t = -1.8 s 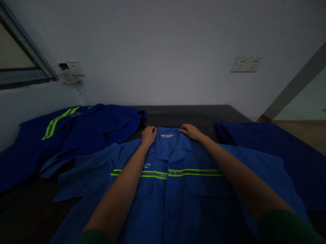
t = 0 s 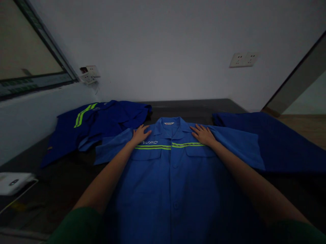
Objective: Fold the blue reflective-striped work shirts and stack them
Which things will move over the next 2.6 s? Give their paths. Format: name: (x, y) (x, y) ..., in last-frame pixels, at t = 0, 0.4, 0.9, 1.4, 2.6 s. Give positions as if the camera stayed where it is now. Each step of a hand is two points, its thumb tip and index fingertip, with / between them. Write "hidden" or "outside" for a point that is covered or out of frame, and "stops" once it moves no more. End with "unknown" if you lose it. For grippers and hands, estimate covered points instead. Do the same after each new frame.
light blue reflective-striped work shirt: (174, 176) (173, 175) (173, 176) (174, 178) (175, 186)
left hand: (149, 131)/(148, 126) (107, 138)/(102, 143) (100, 135)/(99, 137) (102, 142)/(102, 146) (115, 155)/(114, 146)
right hand: (192, 133)/(191, 127) (195, 131)/(194, 127) (174, 163)/(172, 152) (176, 163)/(173, 153) (244, 148)/(244, 140)

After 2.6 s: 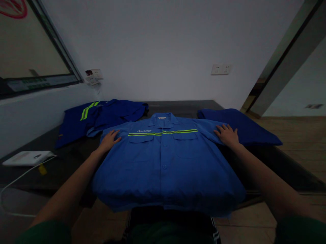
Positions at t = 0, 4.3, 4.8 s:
light blue reflective-striped work shirt: (166, 159) (165, 167) (166, 170)
left hand: (119, 137)/(118, 132) (121, 236)/(132, 228) outside/(133, 233)
right hand: (215, 130)/(217, 126) (161, 134)/(163, 130) (162, 133)/(162, 126)

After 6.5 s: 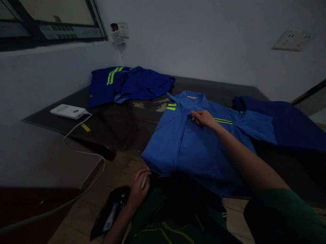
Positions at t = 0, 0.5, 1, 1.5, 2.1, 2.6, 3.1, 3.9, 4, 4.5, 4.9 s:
light blue reflective-striped work shirt: (195, 144) (195, 146) (197, 148) (201, 153) (195, 144) (198, 134) (197, 135) (194, 141) (193, 142) (195, 137) (197, 137)
left hand: (148, 178)/(152, 171) (151, 184)/(148, 180) (165, 183)/(160, 178) unknown
right hand: (191, 112)/(193, 120) (181, 128)/(178, 123) (183, 129)/(178, 124) (184, 133)/(180, 129) (199, 110)/(201, 108) (205, 105)/(201, 99) (203, 124)/(200, 117) (204, 123)/(200, 121) (196, 123)/(191, 120) (169, 138)/(164, 128) (168, 139)/(164, 129)

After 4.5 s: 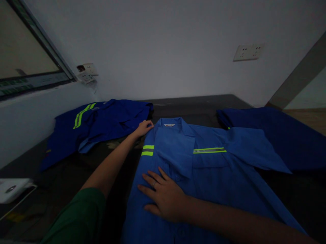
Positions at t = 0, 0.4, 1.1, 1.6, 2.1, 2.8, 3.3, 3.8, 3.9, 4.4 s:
light blue reflective-striped work shirt: (185, 182) (186, 184) (189, 196) (190, 196) (188, 192) (190, 192) (191, 194) (192, 197) stops
left hand: (153, 126)/(153, 127) (158, 144)/(158, 136) (159, 143)/(158, 136) (158, 136)/(160, 132) (157, 134)/(155, 127) (157, 132)/(153, 124) (156, 149)/(161, 142) (164, 165)/(165, 158) (165, 166)/(164, 159) (168, 164)/(166, 161)
right hand: (143, 211)/(138, 188) (143, 210)/(138, 188) (168, 165)/(165, 162) (164, 163)/(168, 162) (186, 143)/(186, 137) (199, 148)/(190, 144) (170, 167)/(161, 158) (170, 160)/(168, 159) (169, 161)/(167, 162) (174, 186)/(171, 174)

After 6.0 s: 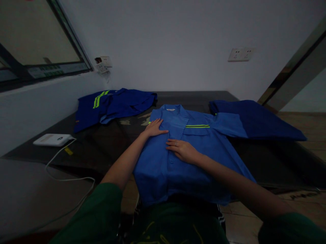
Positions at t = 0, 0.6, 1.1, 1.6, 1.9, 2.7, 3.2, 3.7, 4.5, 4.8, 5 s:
light blue reflective-striped work shirt: (181, 155) (181, 154) (181, 154) (181, 154) (181, 154) (187, 153) (182, 151) (176, 149) (174, 147) stops
left hand: (168, 132)/(163, 120) (168, 131)/(164, 119) (169, 127)/(164, 118) (168, 123)/(164, 115) (169, 118)/(166, 111) (229, 124)/(232, 122) unknown
right hand: (173, 151)/(165, 149) (205, 158)/(199, 150) (215, 148)/(215, 139) (211, 139)/(212, 132) (221, 142)/(219, 136) (248, 195)/(240, 187) unknown

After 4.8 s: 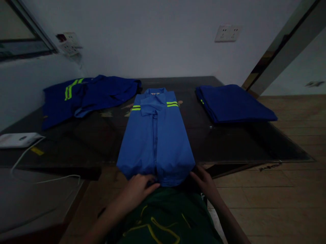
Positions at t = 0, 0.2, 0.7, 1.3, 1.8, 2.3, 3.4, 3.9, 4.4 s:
left hand: (160, 186)/(159, 185) (165, 184)/(165, 184) (148, 170)/(146, 180) (143, 114)/(147, 111) (138, 108)/(141, 106) (145, 114)/(146, 112) (146, 116)/(151, 115) (149, 118)/(151, 119) (158, 179)/(157, 180)
right hand: (190, 172)/(188, 166) (185, 169)/(183, 171) (195, 180)/(193, 176) (169, 93)/(167, 93) (164, 90)/(166, 92) (156, 98)/(153, 99) (153, 110)/(152, 112) (152, 113)/(151, 113) (153, 114)/(151, 114)

